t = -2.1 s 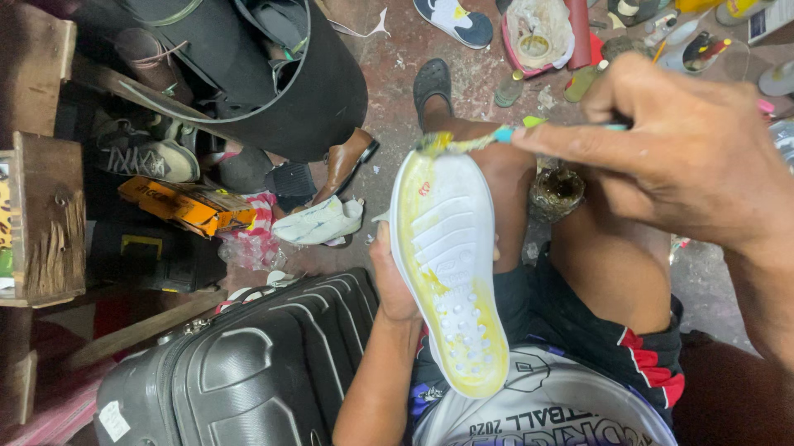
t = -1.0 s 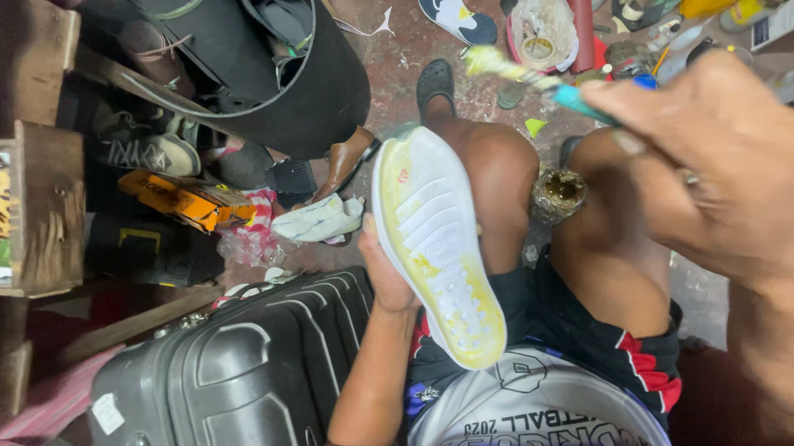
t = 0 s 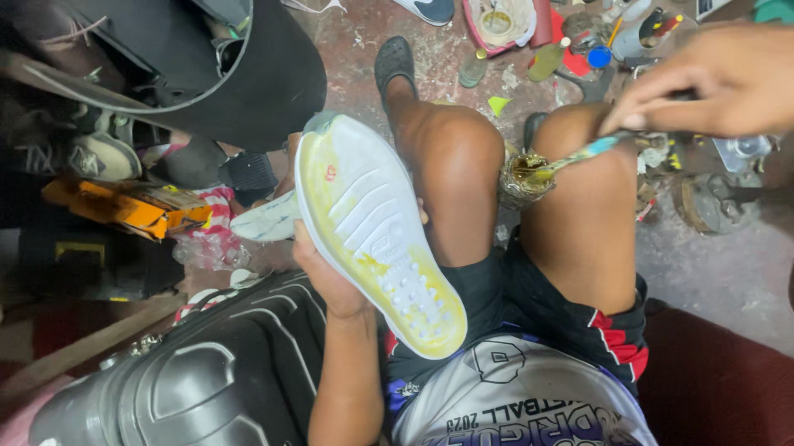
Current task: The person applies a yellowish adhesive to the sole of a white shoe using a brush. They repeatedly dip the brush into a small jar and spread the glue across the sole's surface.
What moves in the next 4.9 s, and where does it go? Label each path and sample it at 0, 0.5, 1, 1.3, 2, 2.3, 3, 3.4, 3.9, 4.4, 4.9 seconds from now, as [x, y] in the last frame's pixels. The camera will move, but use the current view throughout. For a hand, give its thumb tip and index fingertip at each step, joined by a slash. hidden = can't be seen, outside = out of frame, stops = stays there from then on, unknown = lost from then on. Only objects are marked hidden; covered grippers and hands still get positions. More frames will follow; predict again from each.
white shoe sole: [376, 233] [382, 214] [406, 208] [410, 217] [404, 223] [384, 219] [367, 208] [352, 206] [343, 209] [335, 205] [327, 210]
teal-handled toothbrush: [595, 149] [704, 126] [486, 178] [427, 144] [418, 166] [430, 200] [411, 204] [405, 200] [398, 203] [401, 212] [441, 247]
left hand: [302, 211]/[357, 177] [325, 181]/[354, 154] [315, 195]/[368, 144] [319, 207]/[377, 153] [315, 229]/[361, 171] [293, 226]/[338, 169] [293, 226]/[329, 173] [323, 221]/[318, 185] [301, 230]/[308, 191] [292, 237]/[302, 194] [259, 243]/[279, 189]
right hand: [627, 131]/[599, 139] [718, 168]/[669, 158] [534, 214]/[514, 177] [468, 184]/[444, 141] [463, 209]/[430, 170] [471, 245]/[443, 199] [459, 258]/[427, 208] [446, 256]/[415, 206] [445, 263]/[413, 212] [444, 270]/[414, 220] [481, 296]/[448, 251]

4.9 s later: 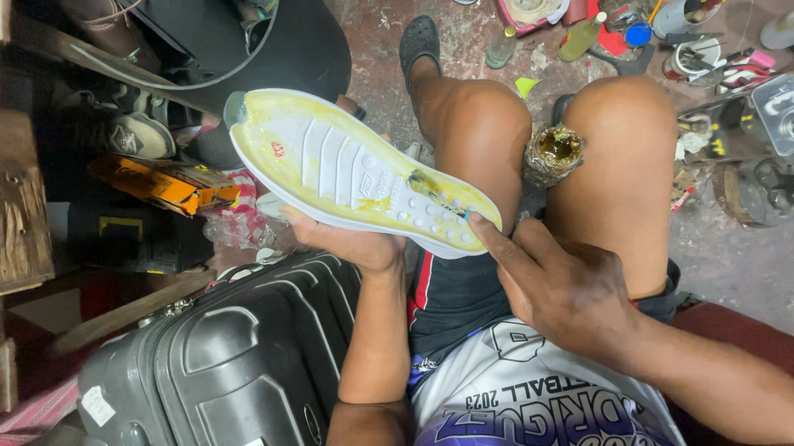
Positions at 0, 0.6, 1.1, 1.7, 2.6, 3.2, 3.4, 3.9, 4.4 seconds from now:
white shoe sole: [360, 173] [368, 176] [352, 172] [392, 173] [412, 200] [412, 202] [397, 195] [370, 176] [369, 160]
teal-handled toothbrush: [469, 216] [466, 206] [501, 225] [464, 180] [420, 134] [427, 164] [432, 172] [580, 165] [581, 137]
left hand: [294, 199]/[316, 150] [299, 192]/[320, 132] [265, 184]/[302, 119] [377, 174]/[358, 150] [331, 198]/[369, 159] [332, 190]/[364, 158] [326, 186]/[360, 154] [295, 168]/[324, 129] [295, 177]/[331, 136]
right hand: [505, 269]/[476, 218] [507, 261]/[477, 208] [541, 275]/[511, 228] [497, 233]/[479, 179] [458, 191]/[437, 139] [465, 203]/[435, 153] [473, 203]/[436, 154] [637, 196]/[607, 153] [613, 138]/[619, 133]

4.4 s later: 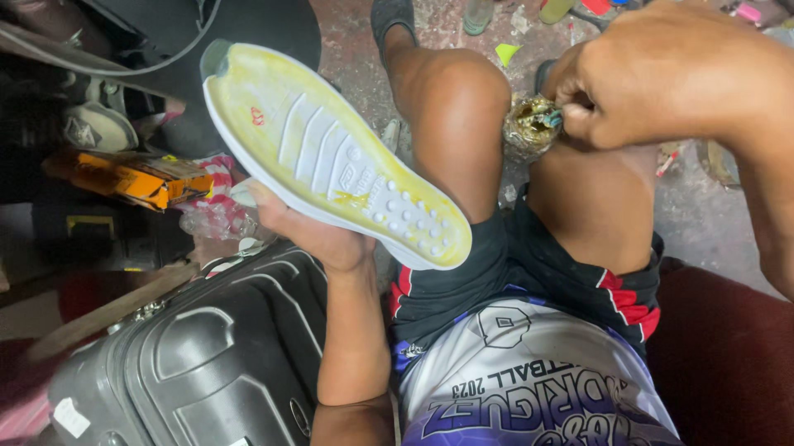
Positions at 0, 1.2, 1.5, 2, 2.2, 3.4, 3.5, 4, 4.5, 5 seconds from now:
white shoe sole: [333, 156] [348, 124] [343, 128] [341, 131] [351, 138] [337, 146] [343, 150] [366, 153] [358, 166] [356, 165]
teal-handled toothbrush: [551, 119] [447, 160] [461, 188] [458, 177] [464, 190] [502, 262] [476, 234] [408, 143] [392, 128] [378, 149]
left hand: [253, 180]/[290, 132] [261, 141]/[308, 77] [254, 145]/[304, 84] [253, 144]/[311, 86] [258, 140]/[312, 87] [247, 152]/[303, 100] [254, 149]/[321, 96] [274, 148]/[333, 100] [268, 153]/[327, 103] [260, 167]/[308, 106]
right hand: [583, 118]/[589, 112] [488, 203]/[465, 166] [500, 220]/[473, 191] [501, 211]/[472, 176] [508, 218]/[473, 189] [546, 271]/[508, 234] [531, 252]/[495, 215] [466, 186]/[426, 147] [446, 162]/[409, 120] [425, 200]/[389, 144]

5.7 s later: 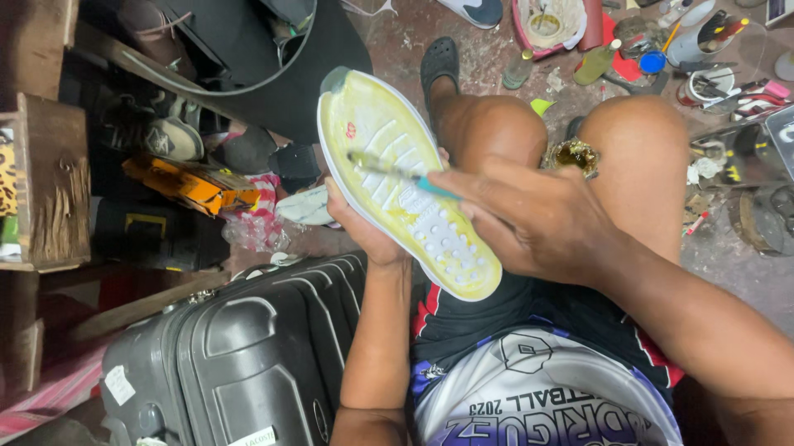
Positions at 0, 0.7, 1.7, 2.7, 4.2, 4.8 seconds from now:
white shoe sole: [404, 183] [399, 223] [424, 212] [371, 168] hidden hidden
teal-handled toothbrush: [428, 185] [691, 82] hidden [419, 69] hidden hidden
left hand: [328, 175]/[385, 131] [302, 210]/[401, 148] [326, 230]/[413, 121] [339, 165]/[398, 44] [397, 134]/[384, 119] [397, 123]/[388, 107]
right hand: [467, 211]/[436, 171] [729, 110]/[671, 104] [511, 176]/[476, 157] [577, 264]/[460, 209] unknown

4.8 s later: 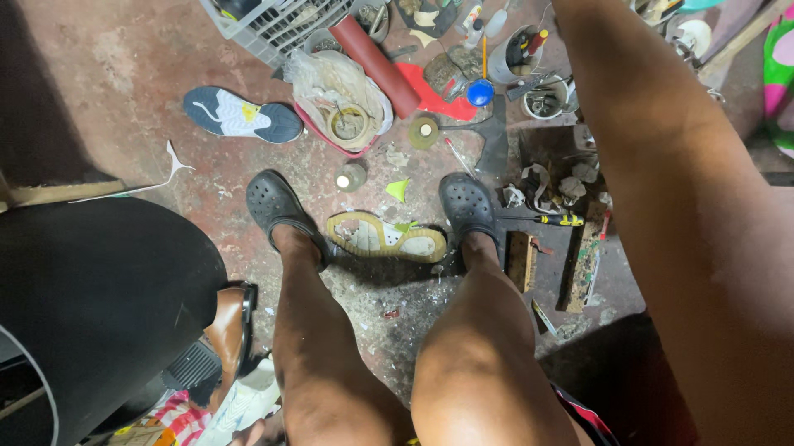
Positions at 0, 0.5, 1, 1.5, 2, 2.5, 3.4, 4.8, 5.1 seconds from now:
rectangular metal glue can: [659, 158] [659, 158] [659, 158] [659, 158] [659, 158] [635, 132] hidden hidden outside
left hand: [231, 439]/[213, 417] [240, 445]/[225, 416] [289, 429]/[272, 416] outside outside outside outside outside outside

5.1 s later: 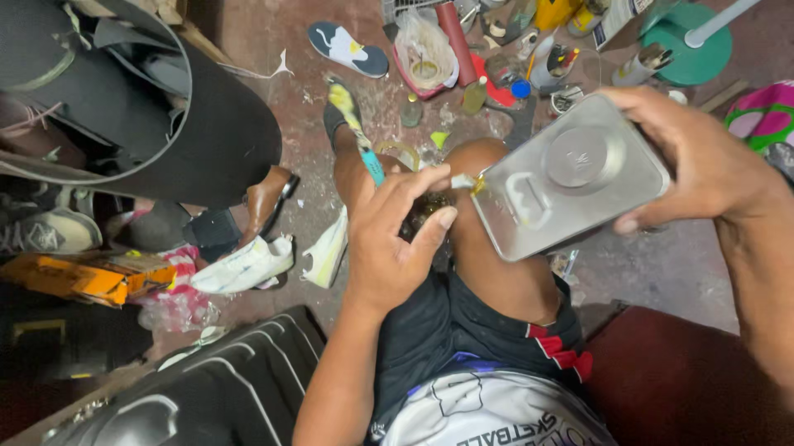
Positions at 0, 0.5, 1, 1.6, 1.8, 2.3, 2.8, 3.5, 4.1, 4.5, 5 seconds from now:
teal-handled toothbrush: [371, 161] [365, 190] [354, 187] [316, 167] [302, 167] [300, 171] [310, 175] [313, 182] [314, 194] stops
rectangular metal glue can: [571, 176] [516, 175] [481, 166] [481, 161] [478, 161] [467, 153] [484, 156] [485, 155] [479, 158] [473, 152] [472, 152]
small glue-coated stopper: [464, 182] [464, 182] [464, 182] [377, 195] [368, 197] [377, 189] [386, 191] [386, 196] [386, 204] stops
left hand: [447, 210]/[437, 168] [433, 239]/[403, 195] [432, 240]/[401, 186] [389, 205]/[383, 192] [377, 205]/[369, 192] [390, 204]/[376, 187] [396, 206]/[382, 190] [397, 215]/[385, 197] [401, 225]/[385, 208] stops
right hand: [625, 230]/[597, 99] [614, 220]/[533, 95] [586, 207]/[512, 93] [564, 204]/[495, 83] [573, 199]/[495, 83] [559, 205]/[486, 91] [569, 209]/[492, 94] [592, 220]/[506, 96] [593, 230]/[506, 100] [588, 242]/[501, 107] [584, 241]/[505, 105]

